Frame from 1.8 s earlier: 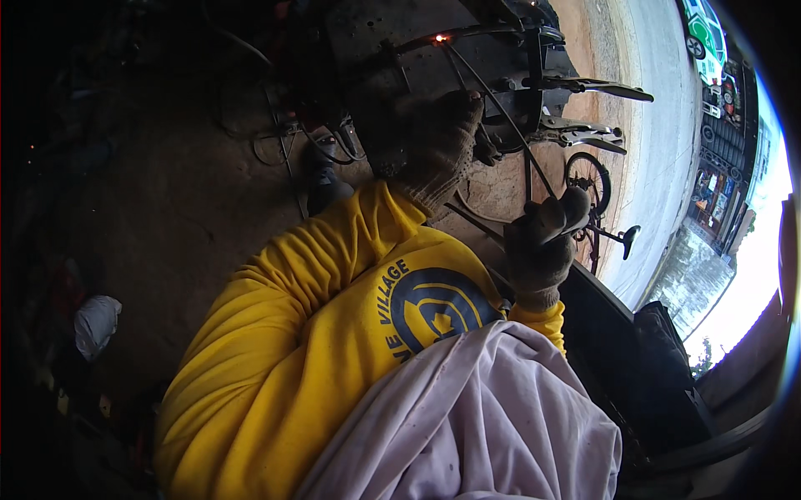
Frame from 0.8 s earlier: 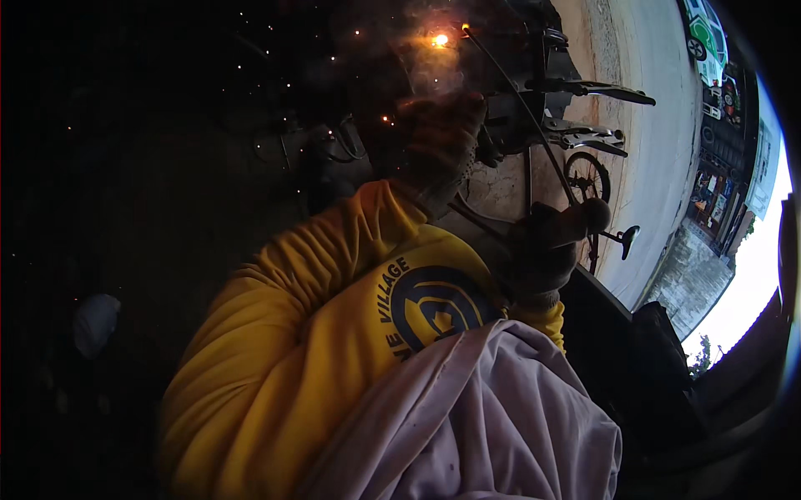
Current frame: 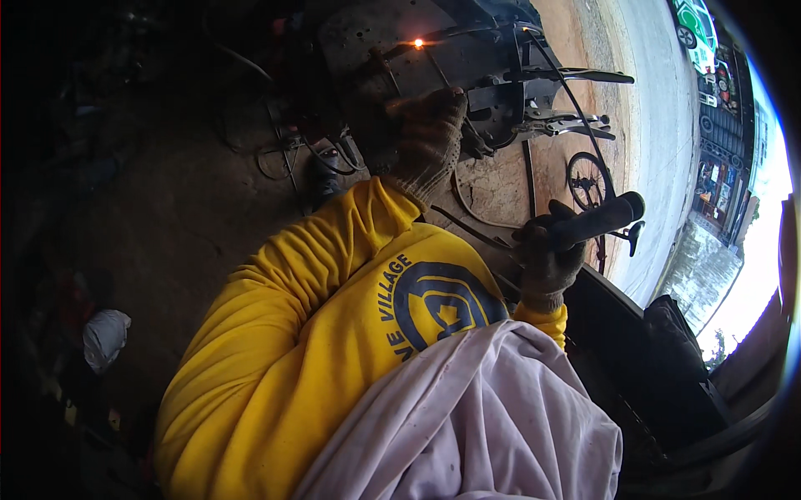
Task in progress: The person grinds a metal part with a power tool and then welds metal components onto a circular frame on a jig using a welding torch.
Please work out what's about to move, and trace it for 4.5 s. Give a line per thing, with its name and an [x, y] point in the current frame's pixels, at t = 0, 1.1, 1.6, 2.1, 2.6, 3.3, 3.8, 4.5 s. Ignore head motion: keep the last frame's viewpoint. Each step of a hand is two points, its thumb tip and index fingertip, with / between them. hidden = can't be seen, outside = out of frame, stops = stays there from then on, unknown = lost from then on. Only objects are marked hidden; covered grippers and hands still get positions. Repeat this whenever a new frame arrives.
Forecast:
black welding electrode holder: [593, 222] [617, 273] [609, 226] [627, 190] [658, 167] [686, 89] [700, 48] hidden
left hand: [431, 111]/[462, 93] [442, 92]/[451, 106] [433, 88]/[440, 89] [489, 197]/[491, 172] [534, 198]/[524, 185] [528, 169]/[516, 160] [447, 138]/[436, 141] [477, 189]/[469, 189]
right hand: [536, 228]/[556, 204] [579, 266]/[584, 254] [588, 216]/[585, 213] [621, 179]/[609, 172] [645, 145]/[636, 140] [674, 65]/[660, 51] [680, 24]/[663, 13] unknown

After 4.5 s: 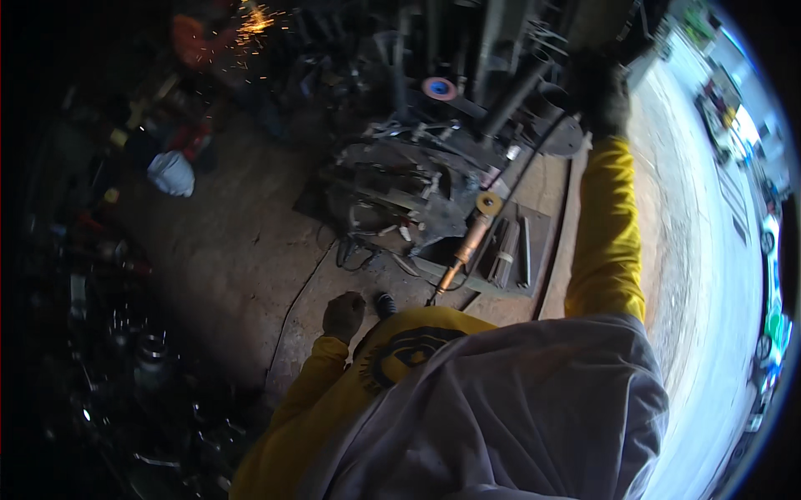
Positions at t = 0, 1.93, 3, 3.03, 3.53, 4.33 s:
black welding electrode holder: [611, 69] [553, 81] stops
left hand: [363, 300]/[359, 298] [358, 359]/[350, 359] [296, 320]/[300, 313] [297, 317]/[302, 310] [313, 301]/[313, 303] [309, 304]/[310, 301]
right hand: [599, 67]/[597, 61] [471, 247]/[472, 236] [372, 233]/[378, 232] [371, 234]/[379, 233] [372, 236]/[376, 233] [389, 296]/[389, 291]

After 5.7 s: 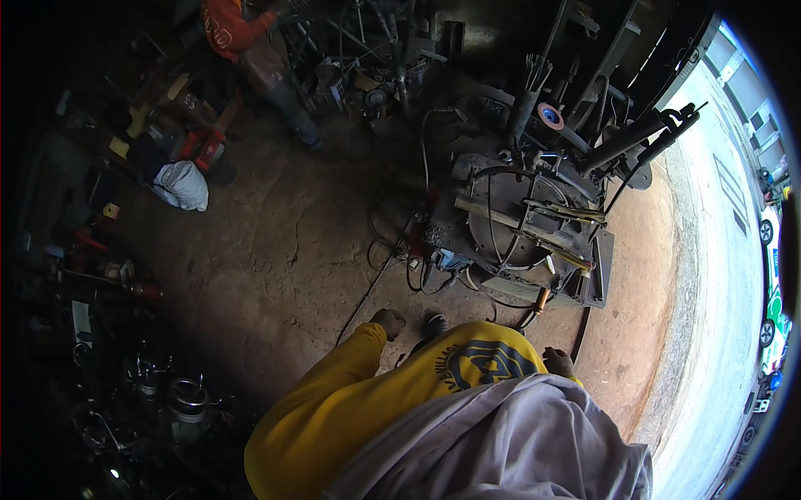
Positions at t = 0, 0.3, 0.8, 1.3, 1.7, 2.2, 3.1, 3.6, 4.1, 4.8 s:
left hand: [405, 323]/[402, 324] [404, 326]/[402, 327] [403, 324]/[402, 325] [405, 324]/[401, 322] [415, 348]/[410, 343] [424, 378]/[418, 371] [424, 379]/[418, 371] [424, 377]/[419, 369] [435, 385]/[430, 378] [443, 382]/[443, 372]
right hand: [548, 346]/[544, 354] [544, 352]/[541, 359] [540, 360]/[538, 367] [535, 359]/[531, 364] [562, 325]/[560, 328] [572, 289]/[575, 293] [572, 291]/[573, 296] [572, 289]/[572, 295] [573, 290]/[573, 294] [566, 285]/[565, 286]

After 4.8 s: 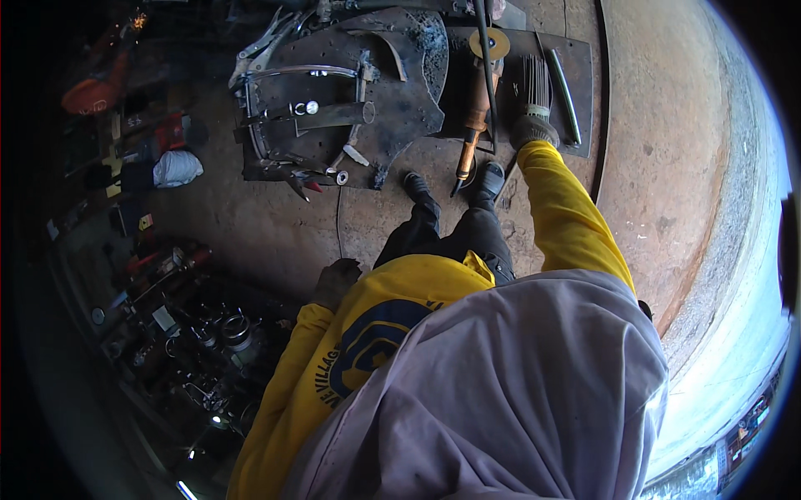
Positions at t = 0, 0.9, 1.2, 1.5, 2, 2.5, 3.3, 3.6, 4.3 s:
thin welding rod: hidden hidden hidden [528, 128] [517, 187] [476, 61] [446, 66] [444, 67] [458, 69]
silver metal tube: [566, 96] [566, 96] [566, 96] [566, 96] [566, 96] [566, 96] [566, 96] [560, 93] [545, 79]
left hand: [358, 281]/[358, 269] [373, 287]/[369, 281] [357, 281]/[355, 273] [342, 275]/[341, 266] [349, 246]/[350, 236] [473, 175]/[481, 141] [451, 75]/[458, 57] stops
right hand: [524, 127]/[528, 127] [523, 155]/[530, 156] [517, 150]/[531, 154] [524, 164]/[529, 165] [515, 231]/[522, 233] [536, 127]/[541, 125] [573, 94]/[583, 93] [559, 103]/[568, 107] [523, 98]/[514, 94]

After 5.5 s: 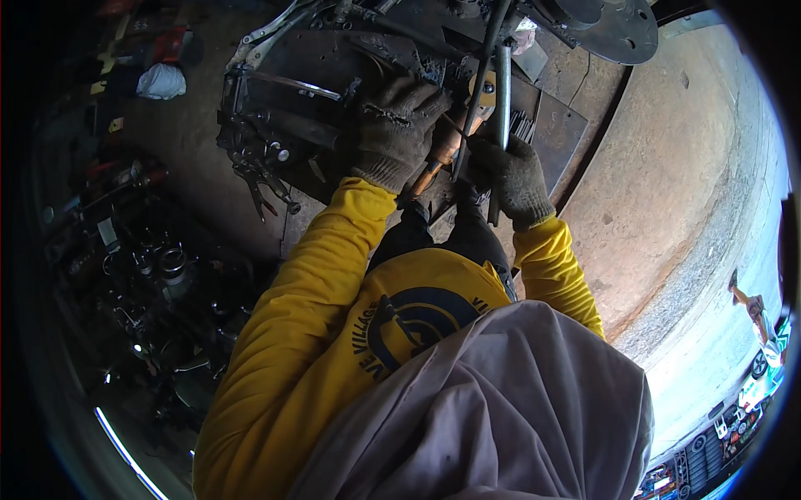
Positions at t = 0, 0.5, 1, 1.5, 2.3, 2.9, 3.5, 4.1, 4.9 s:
thin welding rod: [441, 112] [438, 105] [439, 109] [444, 109] [443, 103] [443, 101] [442, 100] [448, 102] [471, 111]
silver metal tube: [501, 131] [508, 131] [502, 130] [507, 133] [496, 119] [481, 108] [489, 109] [509, 112] [529, 119]
left hand: [426, 116]/[445, 97] [428, 110]/[439, 89] [426, 110]/[439, 94] [430, 111]/[442, 92] [431, 103]/[439, 88] [429, 99]/[437, 82] [429, 97]/[433, 79] [435, 100]/[438, 81] [444, 104]/[444, 76]
right hand: [479, 142]/[475, 147] [481, 140]/[476, 145] [474, 138]/[469, 144] [478, 138]/[477, 140] [470, 128]/[480, 128] [468, 124]/[479, 118] [466, 122]/[473, 119] [483, 128]/[480, 127] [501, 136]/[503, 135]

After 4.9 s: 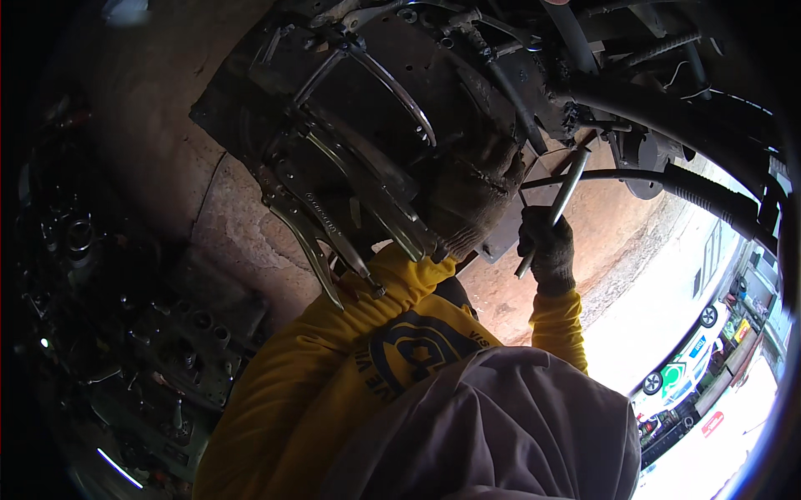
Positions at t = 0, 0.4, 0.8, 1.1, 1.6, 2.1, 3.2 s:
thin welding rod: [518, 190] [521, 194] [517, 190] [507, 182] [501, 174] [496, 150] [467, 154]
silver metal tube: [556, 210] [556, 214] [552, 218] [536, 250] [520, 234] [509, 210] [449, 229]
left hand: [510, 182]/[521, 156] [511, 182]/[521, 156] [504, 180]/[518, 159] [491, 168]/[514, 156] [488, 163]/[510, 155] [488, 125]/[511, 101] [446, 114]/[467, 121]
right hand: [529, 216]/[526, 213] [529, 218]/[526, 213] [537, 220]/[528, 210] [536, 261]/[533, 246] [518, 253]/[519, 238] [502, 229]/[502, 219] [441, 243]/[441, 221]

